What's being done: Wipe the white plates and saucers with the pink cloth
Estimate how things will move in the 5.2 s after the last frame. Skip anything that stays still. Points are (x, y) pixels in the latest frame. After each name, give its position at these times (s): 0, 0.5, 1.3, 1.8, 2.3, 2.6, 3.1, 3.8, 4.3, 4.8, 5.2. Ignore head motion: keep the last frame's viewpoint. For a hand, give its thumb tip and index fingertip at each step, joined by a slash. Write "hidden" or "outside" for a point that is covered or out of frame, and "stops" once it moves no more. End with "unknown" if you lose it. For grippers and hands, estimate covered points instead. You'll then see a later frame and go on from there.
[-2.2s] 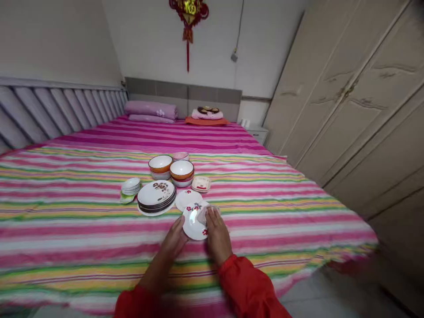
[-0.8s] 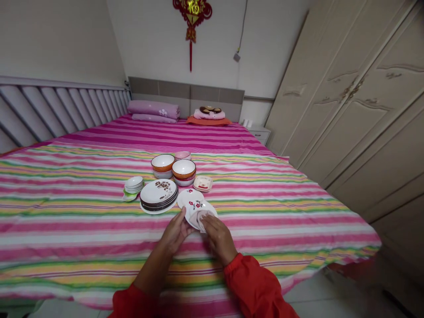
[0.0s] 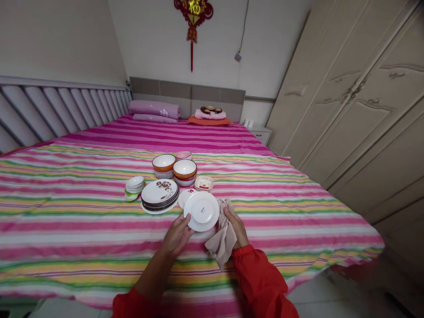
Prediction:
pale pink cloth: (223, 238) (214, 216) (205, 223) (212, 205) (203, 215) (199, 221) (205, 218) (204, 212) (193, 219) (205, 228) (195, 228)
left hand: (193, 214)/(192, 212) (199, 216)/(201, 214) (187, 213)/(190, 210) (195, 218)/(197, 216) (192, 217)/(193, 215) (194, 219)/(193, 216) (188, 217)/(190, 214) (189, 217)/(190, 214) (191, 220)/(191, 215) (186, 216)/(189, 215) (187, 214)/(187, 213)
right hand: (224, 207)/(221, 203) (214, 207)/(212, 193) (211, 237)/(203, 222) (216, 211)/(211, 197) (208, 231)/(200, 214) (207, 237)/(196, 223) (211, 232)/(203, 217) (210, 222)/(202, 206) (198, 233)/(188, 216) (213, 220)/(206, 205) (202, 244)/(194, 228)

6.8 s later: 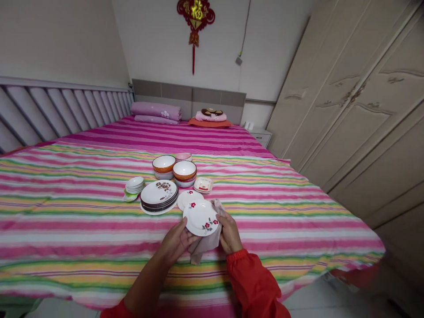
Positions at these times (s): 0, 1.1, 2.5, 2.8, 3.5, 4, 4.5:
white saucer with red flowers: (201, 217) (199, 220) (206, 210) (211, 207) (258, 187) stops
pale pink cloth: (206, 243) (207, 216) (220, 244) (221, 232) stops
left hand: (190, 217)/(196, 214) (191, 219)/(194, 219) (194, 211)/(196, 208) (200, 206)/(203, 204) (184, 206)/(180, 209) stops
right hand: (215, 215)/(214, 206) (208, 228)/(205, 212) (223, 208)/(219, 209) (223, 207)/(224, 214) (261, 189)/(259, 190) (246, 197)/(245, 199) (223, 209)/(223, 207)

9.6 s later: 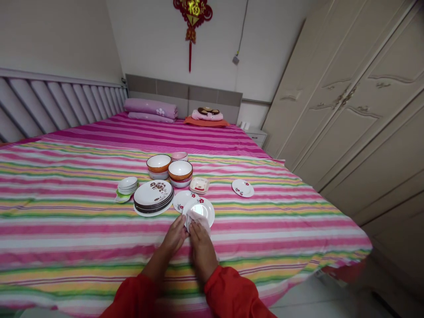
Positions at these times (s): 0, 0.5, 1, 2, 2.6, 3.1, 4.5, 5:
pale pink cloth: (197, 221) (200, 207) (204, 221) (208, 214) (197, 208) (196, 220) (210, 246) (203, 217)
right hand: (194, 240)/(188, 223) (199, 215)/(195, 201) (203, 239)/(197, 222) (207, 230)/(202, 213) (196, 220)/(192, 206) (195, 235)/(187, 226) (216, 213)/(215, 210) (203, 208)/(200, 200)

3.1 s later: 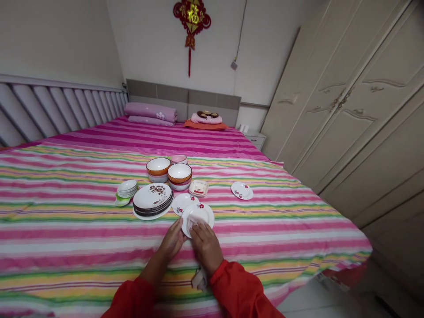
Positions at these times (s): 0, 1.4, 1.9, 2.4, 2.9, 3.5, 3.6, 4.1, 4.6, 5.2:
pale pink cloth: (195, 223) (209, 250) (202, 220) (188, 220) (206, 238) (188, 212) (189, 214) (203, 222) (195, 210) (191, 218)
left hand: (185, 219)/(187, 217) (191, 226)/(193, 219) stops
right hand: (194, 239)/(186, 229) (215, 216)/(214, 213) (202, 211)/(199, 203) (190, 235)/(182, 223) (209, 236)/(205, 221) (190, 220)/(185, 208) (189, 226)/(183, 213) (206, 241)/(201, 223) (196, 219)/(192, 204) (195, 235)/(189, 218)

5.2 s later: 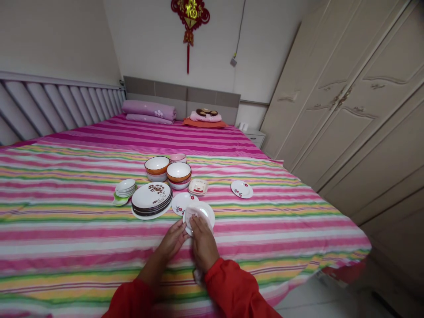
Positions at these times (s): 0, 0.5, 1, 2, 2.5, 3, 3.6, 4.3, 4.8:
white saucer with red flowers: (199, 218) (198, 219) (200, 219) (200, 217) (197, 222) (199, 222) (206, 212) (199, 220) (200, 219)
pale pink cloth: (191, 217) (204, 220) (188, 213) (188, 221) (199, 252) (203, 250) (204, 248) (206, 242) (191, 218)
right hand: (196, 234)/(189, 217) (206, 239)/(201, 221) (189, 224)/(183, 211) (192, 237)/(183, 224) (200, 218)/(197, 205) (206, 234)/(199, 220) (215, 211)/(215, 207) (213, 211)/(214, 201) (192, 234)/(184, 220)

